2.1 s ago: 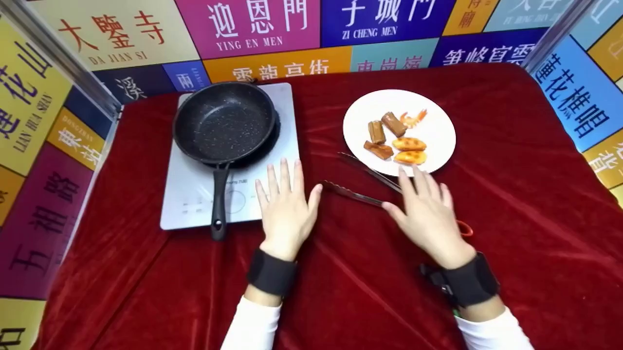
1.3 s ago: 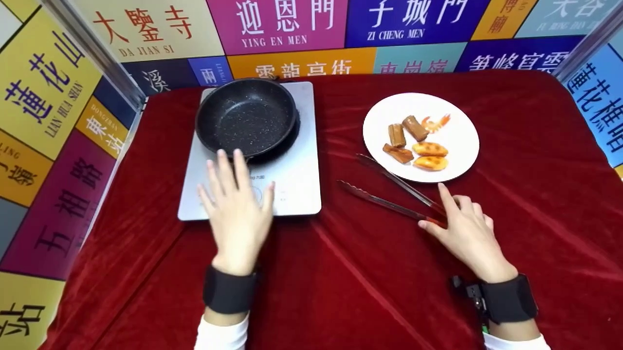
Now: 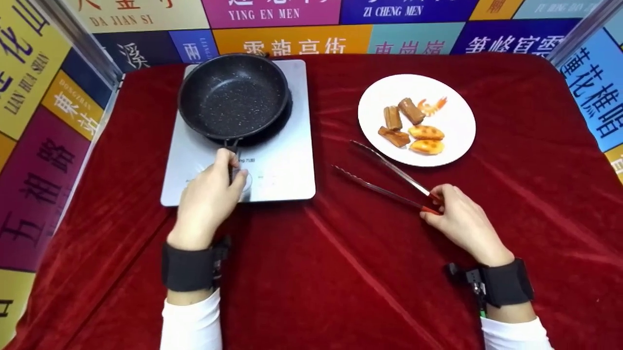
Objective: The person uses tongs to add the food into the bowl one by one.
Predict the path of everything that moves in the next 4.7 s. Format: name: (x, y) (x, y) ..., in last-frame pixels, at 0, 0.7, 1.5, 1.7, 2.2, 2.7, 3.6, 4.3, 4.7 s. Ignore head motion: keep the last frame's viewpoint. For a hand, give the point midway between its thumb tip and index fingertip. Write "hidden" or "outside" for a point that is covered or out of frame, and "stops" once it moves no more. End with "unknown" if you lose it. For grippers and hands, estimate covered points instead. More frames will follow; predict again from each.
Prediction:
metal tongs with red handles: (397, 183) (393, 186) (397, 178) (403, 173) (427, 160) (436, 162) (435, 171) (425, 171) (421, 170)
right hand: (432, 200) (421, 206) (425, 194) (430, 190) (456, 183) (462, 183) (455, 188) (443, 189) (439, 190)

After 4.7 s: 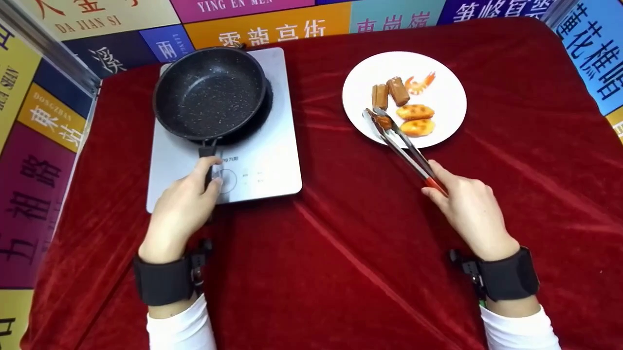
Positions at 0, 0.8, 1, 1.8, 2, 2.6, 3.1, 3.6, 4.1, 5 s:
metal tongs with red handles: (409, 154) (409, 152) (408, 149) (408, 144) (404, 143) (392, 136) (371, 126) (330, 118) (275, 122) (259, 133)
orange-brown chicken drumstick: (383, 121) (382, 121) (380, 118) (373, 109) (369, 107) (357, 97) (332, 86) (286, 79) (224, 85) (204, 102)
right hand: (429, 172) (428, 171) (427, 172) (425, 170) (422, 167) (410, 161) (395, 152) (356, 142) (305, 145) (292, 153)

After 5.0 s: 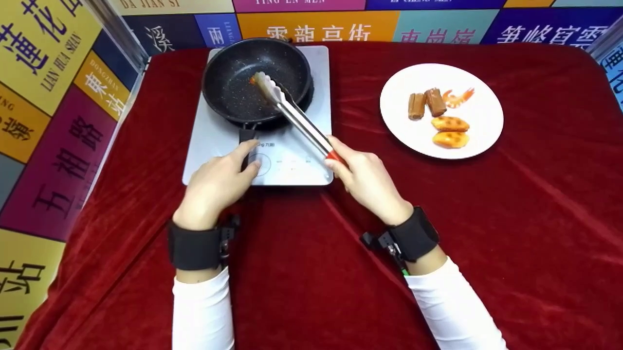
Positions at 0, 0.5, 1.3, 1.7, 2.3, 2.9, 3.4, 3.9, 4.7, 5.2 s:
metal tongs with red handles: (303, 122) (303, 128) (298, 134) (296, 134) (297, 134) (310, 123) (335, 113) (379, 102) (444, 101) (470, 103)
orange-brown chicken drumstick: (258, 85) (264, 94) (250, 99) stops
right hand: (331, 145) (333, 148) (331, 150) (330, 151) (334, 150) (347, 143) (370, 137) (407, 127) (460, 123) (486, 128)

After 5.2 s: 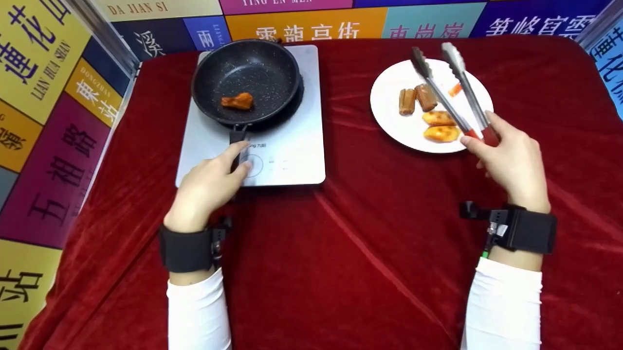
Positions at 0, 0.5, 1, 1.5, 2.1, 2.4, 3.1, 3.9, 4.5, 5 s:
metal tongs with red handles: (458, 97) (469, 102) (464, 117) (457, 122) (452, 122) (453, 122) (444, 124) (442, 122) stops
right hand: (474, 121) (482, 125) (482, 137) (476, 146) (469, 149) (471, 150) (464, 145) (454, 141) stops

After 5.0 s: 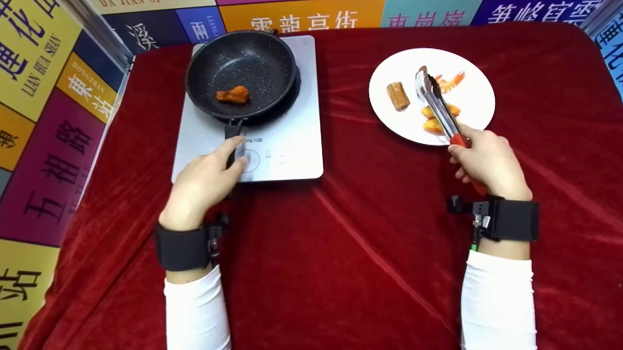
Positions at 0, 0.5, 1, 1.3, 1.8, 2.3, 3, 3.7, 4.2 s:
metal tongs with red handles: (442, 111) (443, 109) (443, 100) (439, 95) (410, 91) (363, 96) (318, 108) (302, 118) (301, 119)
brown rib piece: (426, 81) (425, 77) (424, 67) (419, 54) (385, 45) (330, 44) (275, 53) (262, 72) (262, 75)
right hand: (454, 134) (452, 136) (452, 131) (448, 118) (426, 113) (384, 120) (346, 135) (335, 144) (336, 144)

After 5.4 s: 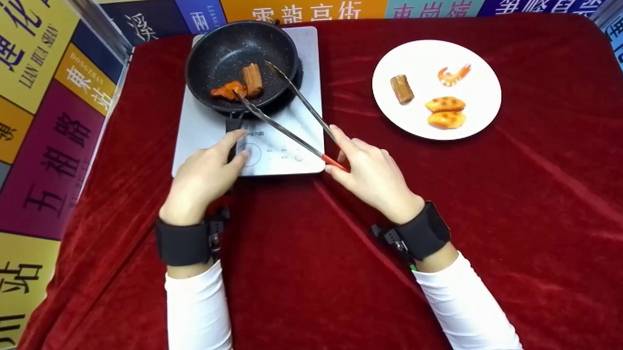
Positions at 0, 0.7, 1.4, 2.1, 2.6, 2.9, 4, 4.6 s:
metal tongs with red handles: (294, 120) (305, 110) (337, 100) (460, 70) (470, 82) (484, 97) (521, 130) (498, 127)
yellow grilled chicken wing: (447, 120) (447, 120) (447, 120) (447, 120) (447, 120) (447, 120) (447, 120) (436, 105)
right hand: (333, 144) (345, 136) (376, 125) (483, 101) (502, 121) (524, 130) (564, 134) (534, 144)

